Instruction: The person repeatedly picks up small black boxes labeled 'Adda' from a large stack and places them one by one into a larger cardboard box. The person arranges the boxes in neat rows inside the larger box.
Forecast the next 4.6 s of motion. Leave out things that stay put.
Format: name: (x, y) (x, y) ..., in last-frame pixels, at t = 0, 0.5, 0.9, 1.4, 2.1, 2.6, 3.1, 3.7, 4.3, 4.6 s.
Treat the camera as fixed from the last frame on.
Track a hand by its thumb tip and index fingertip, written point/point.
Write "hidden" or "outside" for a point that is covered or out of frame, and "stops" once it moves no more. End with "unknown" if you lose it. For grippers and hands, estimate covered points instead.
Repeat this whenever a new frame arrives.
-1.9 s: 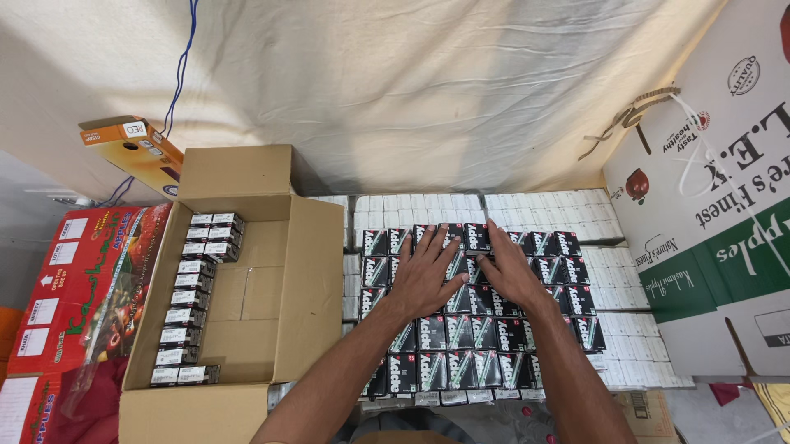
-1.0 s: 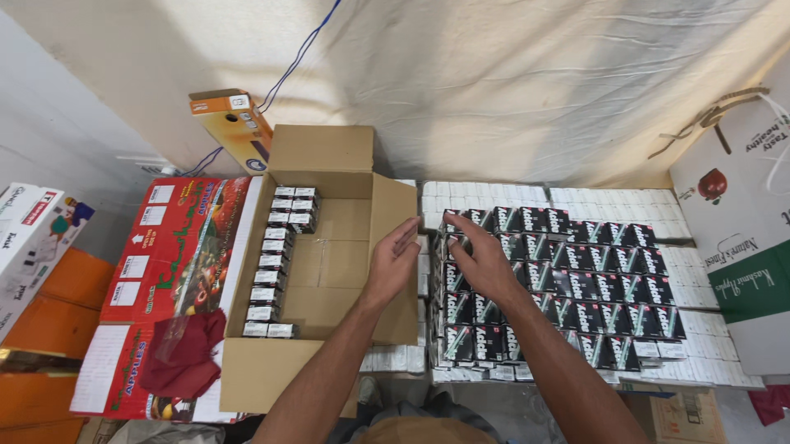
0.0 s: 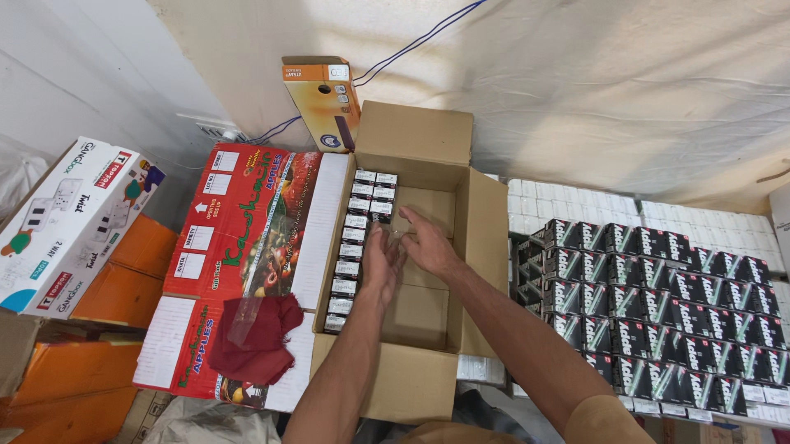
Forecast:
small black Adda box: (381, 211) (382, 211) (388, 231) (412, 219) (411, 239) (410, 252) (407, 253) (461, 210) (578, 272) (665, 292)
left hand: (379, 227)/(375, 222) (376, 205)/(366, 209) (380, 222)/(379, 224) (396, 222)/(400, 222) (439, 238)/(437, 230) (408, 251)/(382, 252) (402, 252)/(423, 262) (463, 231)/(454, 190) (584, 255)/(560, 216) (663, 273)/(654, 249)
right hand: (404, 234)/(401, 206) (395, 225)/(386, 197) (382, 234)/(382, 214) (415, 227)/(420, 216) (463, 236)/(455, 230) (422, 247)/(412, 231) (407, 263)/(406, 238) (471, 198)/(476, 210) (588, 297)/(609, 242) (670, 318)/(700, 268)

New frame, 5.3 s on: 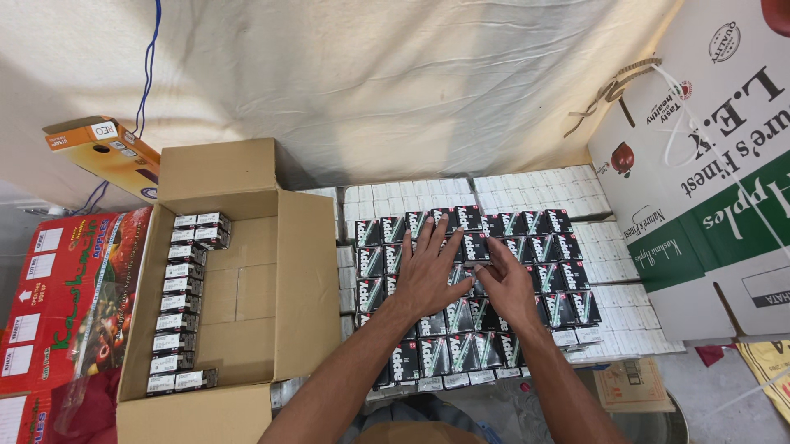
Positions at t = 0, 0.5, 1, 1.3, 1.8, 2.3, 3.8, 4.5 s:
small black Adda box: (210, 236) (210, 236) (210, 236) (210, 236) (210, 236) (210, 236) (202, 251) (291, 255)
left hand: (469, 278)/(462, 229) (475, 277)/(463, 233) (467, 279)/(459, 236) (419, 276)/(417, 241) (276, 290)/(274, 257) (193, 295)/(193, 272) (170, 259)/(174, 242) (271, 258)/(269, 234)
right hand: (477, 269)/(491, 237) (489, 243)/(513, 216) (477, 246)/(477, 229) (467, 241)/(467, 219) (308, 263)/(307, 237) (211, 273)/(209, 253) (172, 254)/(199, 249) (265, 291)/(295, 219)

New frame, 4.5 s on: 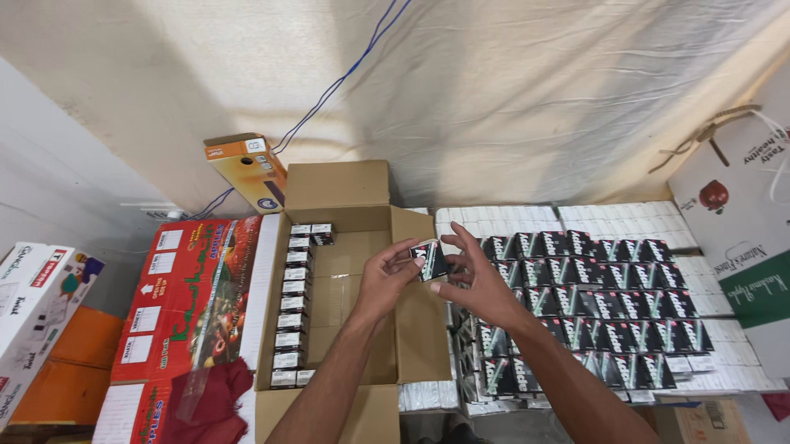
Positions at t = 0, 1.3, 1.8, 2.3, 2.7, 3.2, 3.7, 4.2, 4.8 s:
small black Adda box: (428, 260) (593, 300) stops
left hand: (423, 260)/(417, 239) (586, 329)/(592, 294) (585, 329)/(591, 295) (567, 327)/(570, 288) (482, 317)/(480, 281) (355, 283)/(352, 264) (298, 238)/(310, 243) (304, 235)/(325, 239) (317, 240)/(324, 242)
right hand: (433, 287)/(454, 225) (613, 316)/(618, 282) (613, 314)/(617, 286) (591, 297)/(588, 276) (493, 295)/(487, 270) (372, 276)/(366, 253) (325, 249)/(321, 227) (317, 246)/(318, 226) (329, 246)/(330, 231)

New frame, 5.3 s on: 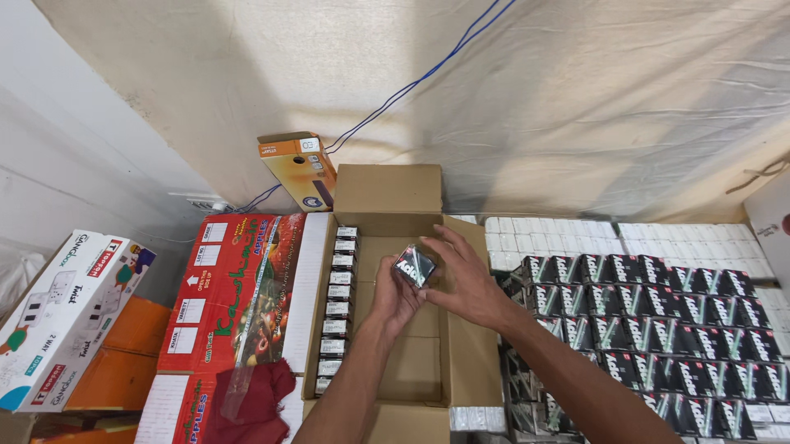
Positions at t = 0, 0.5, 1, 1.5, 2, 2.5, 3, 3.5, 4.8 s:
small black Adda box: (415, 266) (536, 318) (705, 357) (685, 372) stops
small black Adda box: (357, 387) (357, 387) (357, 387) (357, 387) (357, 387) (357, 387) (357, 387) (357, 387) (374, 343)
left hand: (401, 245)/(417, 259) (525, 277)/(547, 308) (679, 375)/(674, 338) (700, 408)/(691, 366) (696, 406)/(685, 366) (648, 389)/(650, 355) (458, 366)/(460, 340) (345, 372)/(348, 362) (383, 364)/(370, 331)
right hand: (420, 290)/(421, 237) (563, 343)/(565, 290) (721, 391)/(738, 341) (713, 401)/(711, 361) (706, 399)/(703, 371) (710, 393)/(709, 370) (524, 387)/(510, 361) (370, 387)/(361, 373) (383, 325)/(371, 329)

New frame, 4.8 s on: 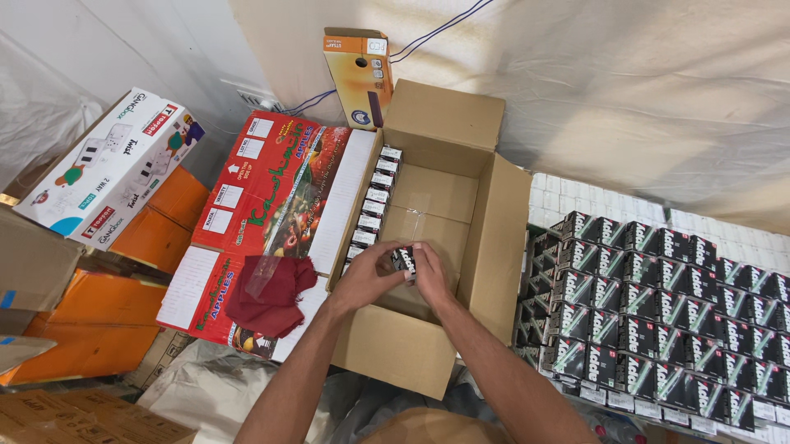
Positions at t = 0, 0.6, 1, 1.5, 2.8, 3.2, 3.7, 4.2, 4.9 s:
small black Adda box: (402, 260) (442, 248) (576, 293) (727, 396) (728, 394) (716, 393) stops
small black Adda box: (355, 272) (355, 272) (355, 272) (355, 272) (355, 272) (355, 272) (355, 272) (364, 275) (377, 278)
left hand: (413, 274)/(405, 244) (450, 273)/(438, 229) (586, 327)/(588, 271) (743, 425)/(746, 377) (727, 398)/(727, 366) (579, 343)/(579, 321) (396, 296)/(395, 288) (367, 279)/(350, 247) (371, 283)/(354, 251)
right hand: (415, 245)/(401, 248) (443, 244)/(446, 225) (578, 322)/(597, 267) (750, 428)/(752, 376) (750, 402)/(735, 378) (613, 352)/(601, 332) (419, 302)/(411, 281) (367, 267)/(370, 259) (378, 293)/(377, 270)

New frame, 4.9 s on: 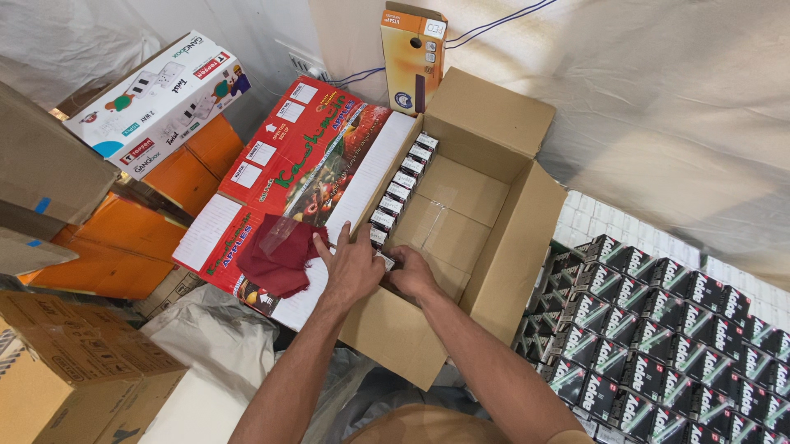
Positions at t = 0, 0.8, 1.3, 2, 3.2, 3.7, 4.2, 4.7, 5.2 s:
small black Adda box: (385, 260) (486, 261) (642, 321) (771, 329) (740, 308) stops
small black Adda box: (377, 236) (377, 236) (377, 236) (377, 236) (377, 236) (377, 236) (377, 236) (382, 233) (406, 236)
left hand: (378, 262)/(368, 228) (480, 273)/(476, 232) (656, 342)/(655, 297) outside (669, 327)/(689, 289) (487, 270)/(486, 238) (380, 206)/(364, 206) (380, 194)/(371, 206) (411, 243)/(402, 209)
right hand: (383, 274)/(387, 252) (506, 277)/(506, 249) (665, 359)/(702, 320) outside (741, 315)/(754, 279) (530, 272)/(532, 235) (399, 250)/(398, 227) (388, 255)/(386, 228) (405, 252)/(412, 232)

